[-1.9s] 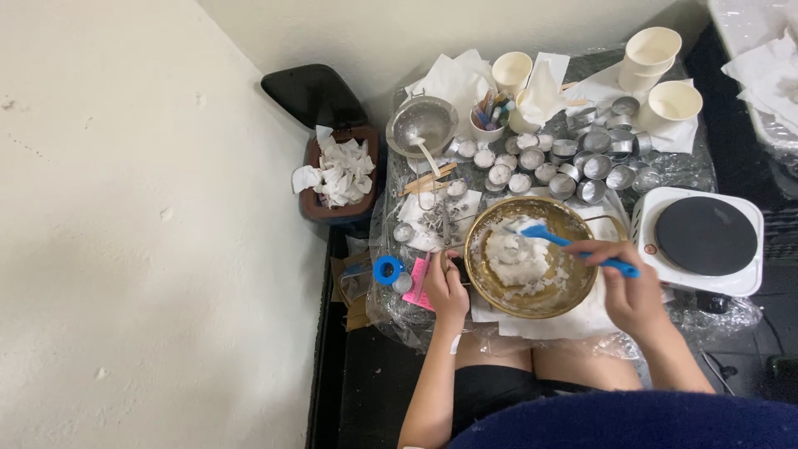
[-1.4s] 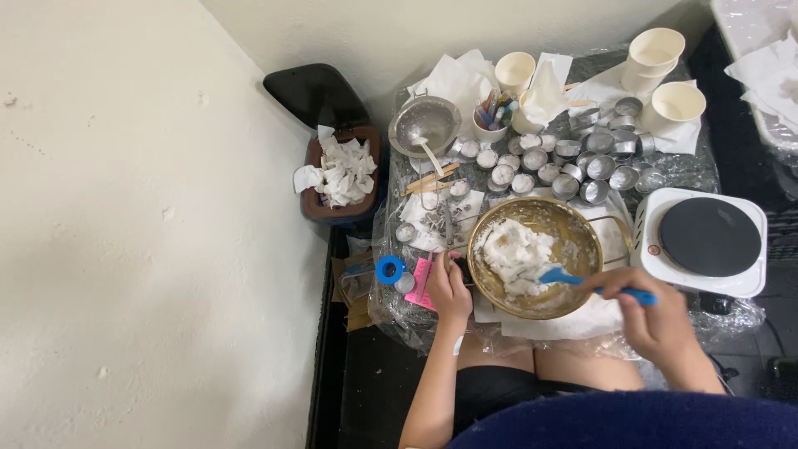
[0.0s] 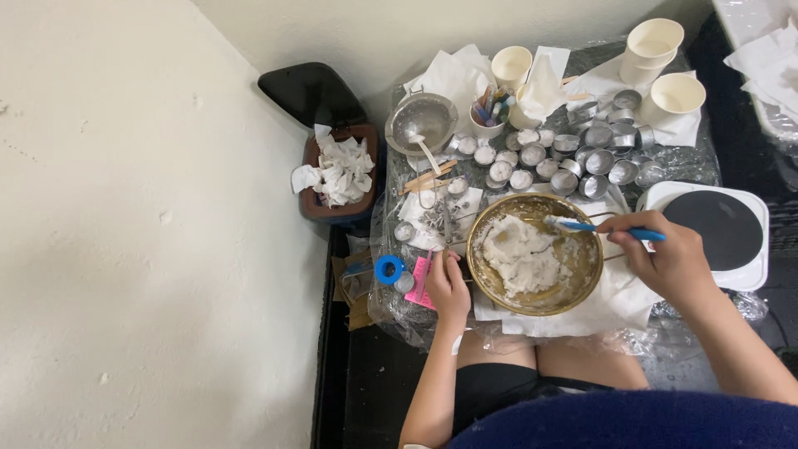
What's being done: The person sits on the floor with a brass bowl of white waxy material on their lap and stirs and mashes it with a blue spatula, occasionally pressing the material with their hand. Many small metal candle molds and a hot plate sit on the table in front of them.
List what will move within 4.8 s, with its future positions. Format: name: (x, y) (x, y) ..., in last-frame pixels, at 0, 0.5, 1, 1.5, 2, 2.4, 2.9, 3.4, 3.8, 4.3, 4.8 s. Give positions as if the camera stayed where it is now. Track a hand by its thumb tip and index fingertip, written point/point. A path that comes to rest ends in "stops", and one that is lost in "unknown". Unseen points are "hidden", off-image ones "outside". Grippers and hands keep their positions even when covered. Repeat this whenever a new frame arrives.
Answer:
blue spatula: (602, 228) (592, 234) (603, 241) (597, 271) (587, 318) (557, 314) (575, 282) (607, 298) (580, 303) (594, 304) (595, 315)
brass two-handled bowl of white wax: (535, 254) (537, 256) (534, 254) (536, 258) (544, 268) (545, 271) (544, 269) (534, 260) stops
left hand: (450, 258)/(456, 258) (461, 242)/(460, 242) (449, 238)/(455, 237) (450, 238)/(457, 238) (456, 238)/(463, 234) (457, 238)/(464, 235) (453, 243)/(459, 237) (443, 242)/(449, 233) stops
right hand: (613, 234)/(616, 224) (595, 243)/(598, 229) (611, 231)/(616, 225) (601, 248)/(602, 255) (593, 300)/(585, 311) (565, 303)/(552, 319) (618, 268)/(587, 283) (617, 283)/(609, 297) (598, 283)/(584, 307) (619, 310)/(598, 312) (612, 310)/(605, 330)

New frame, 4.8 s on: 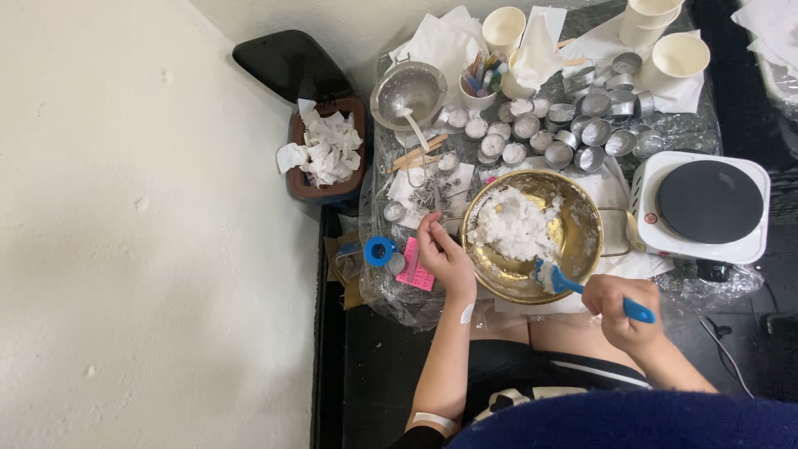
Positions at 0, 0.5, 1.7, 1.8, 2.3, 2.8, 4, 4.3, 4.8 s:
blue spatula: (591, 293) (560, 283) (585, 258) (587, 255) (578, 266) (556, 248) (544, 218) (589, 197) (608, 196)
left hand: (436, 224)/(438, 214) (435, 224)/(438, 215) (436, 223)/(440, 214) (439, 224)/(442, 215) (446, 229)/(448, 220) (446, 234)/(448, 223) (445, 236)/(451, 227) (452, 235)/(449, 223) (451, 237)/(447, 222)
right hand: (609, 288)/(601, 307) (605, 272)/(579, 295) (606, 270)/(599, 274) (612, 267)/(598, 272) (608, 263)/(597, 278) (578, 249)/(569, 265) (552, 205)/(548, 214) (595, 180)/(597, 182) (631, 177)/(615, 185)

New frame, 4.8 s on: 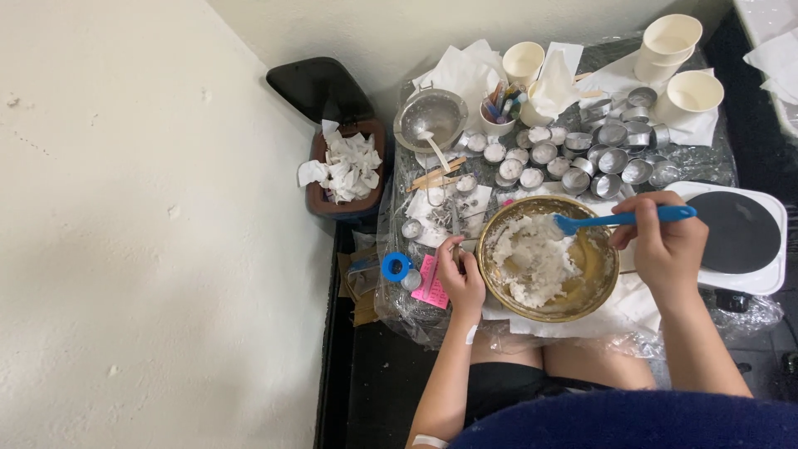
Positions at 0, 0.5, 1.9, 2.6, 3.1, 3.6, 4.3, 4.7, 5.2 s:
blue spatula: (621, 218) (624, 226) (551, 206) (576, 207) (569, 210) (610, 213) (593, 182) (626, 196) (594, 276)
brass two-handled bowl of white wax: (547, 258) (548, 259) (552, 244) stops
left hand: (464, 252)/(461, 238) (462, 253)/(462, 239) (470, 260)/(470, 241) stops
right hand: (644, 201)/(628, 208) (651, 214)/(635, 225) (564, 195)/(554, 203) (581, 199)/(573, 205) (573, 214)/(568, 209) (619, 193)/(607, 203) (597, 159)/(590, 169) (638, 161)/(626, 186) (612, 280)/(607, 287)

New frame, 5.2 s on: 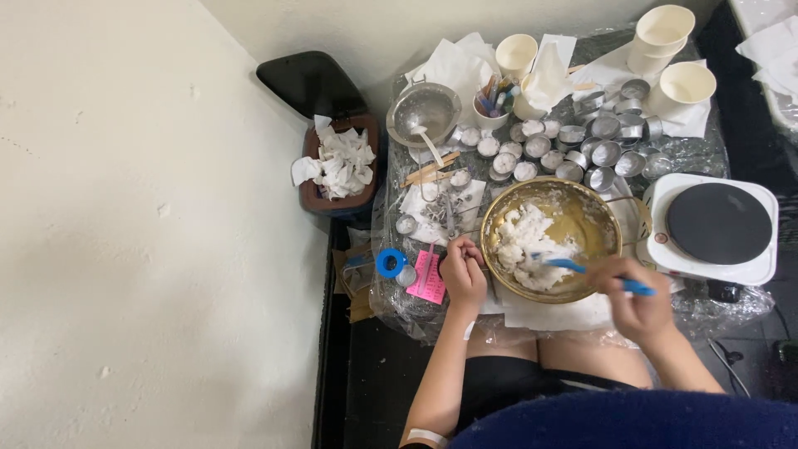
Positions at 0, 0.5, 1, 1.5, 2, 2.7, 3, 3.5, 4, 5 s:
blue spatula: (590, 272) (602, 246) (644, 255) (616, 269) (616, 274) (607, 266) (576, 272) (604, 264) (573, 268) (534, 200)
right hand: (607, 276)/(602, 282) (617, 231)/(610, 254) (650, 239)/(637, 250) (650, 253)/(630, 265) (629, 269)/(616, 282) (615, 268)/(608, 281) (580, 278)/(580, 289) (602, 264)/(595, 274) (581, 264)/(574, 277) (542, 165)/(534, 198)

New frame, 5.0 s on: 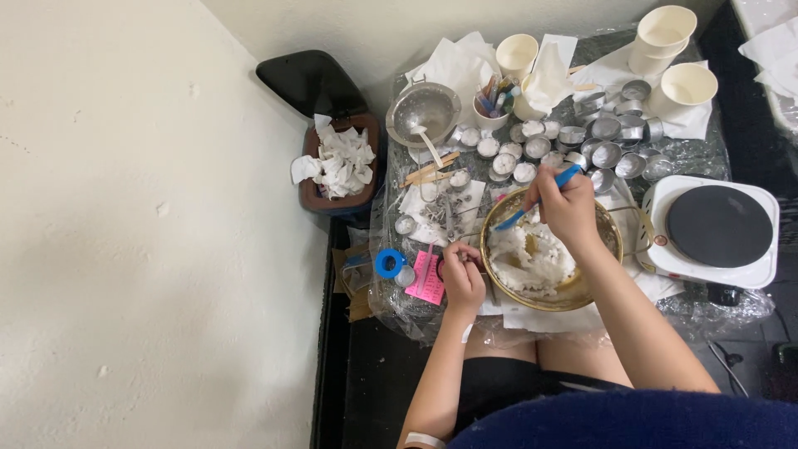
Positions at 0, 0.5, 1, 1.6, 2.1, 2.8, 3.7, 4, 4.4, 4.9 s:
blue spatula: (536, 200) (535, 242) (577, 230) (598, 214) (629, 223) (622, 221) (629, 277) (619, 294) (596, 315) (571, 302)
brass two-handled bowl of white wax: (551, 248) (552, 248) (552, 246) (552, 251) (553, 248) (549, 246) (559, 247) stops
left hand: (469, 259)/(469, 248) (468, 257)/(468, 245) (467, 257)/(469, 250) (480, 239)/(460, 228) (488, 238)/(466, 239) (483, 236)/(467, 245) (492, 235)/(474, 238) (494, 236)/(478, 240) (490, 240)/(483, 240) (475, 248)/(477, 241)
right hand: (544, 164)/(536, 197) (516, 220)/(541, 247) (566, 226)/(569, 239) (595, 231)/(591, 217) (627, 217)/(623, 220) (614, 210)/(617, 214) (638, 242)/(627, 276) (624, 270)/(612, 296) (610, 302)/(594, 325) (607, 293)/(578, 317)

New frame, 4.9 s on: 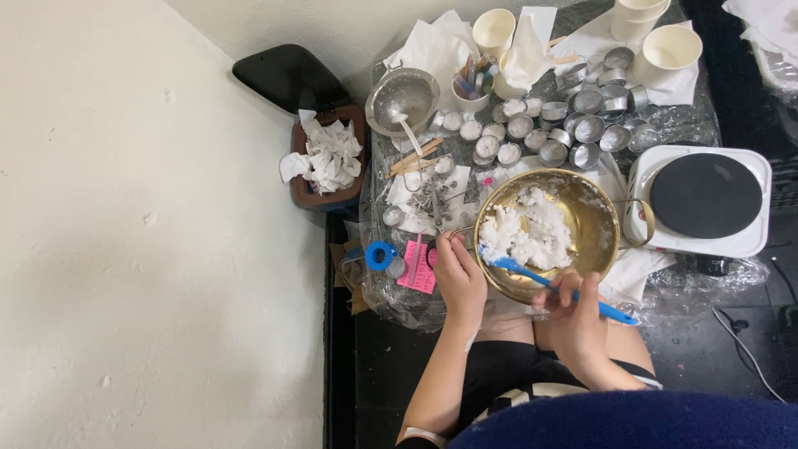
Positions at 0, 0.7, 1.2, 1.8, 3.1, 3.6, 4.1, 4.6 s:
blue spatula: (557, 287) (582, 266) (544, 228) (570, 225) (602, 264) (574, 289) (612, 275) (613, 263)
left hand: (457, 240)/(459, 233) (446, 230)/(448, 226) (451, 221)/(452, 216) (448, 220)/(450, 217) (442, 226)/(444, 222) (450, 233)/(452, 229) (443, 235)/(443, 230) (447, 240)/(449, 225)
right hand: (593, 276)/(565, 301) (578, 274)/(576, 272) (550, 229)/(549, 232) (570, 227)/(569, 234) (600, 266)/(599, 275) (575, 303)/(570, 300) (606, 277)/(603, 280) (629, 253)/(615, 264)

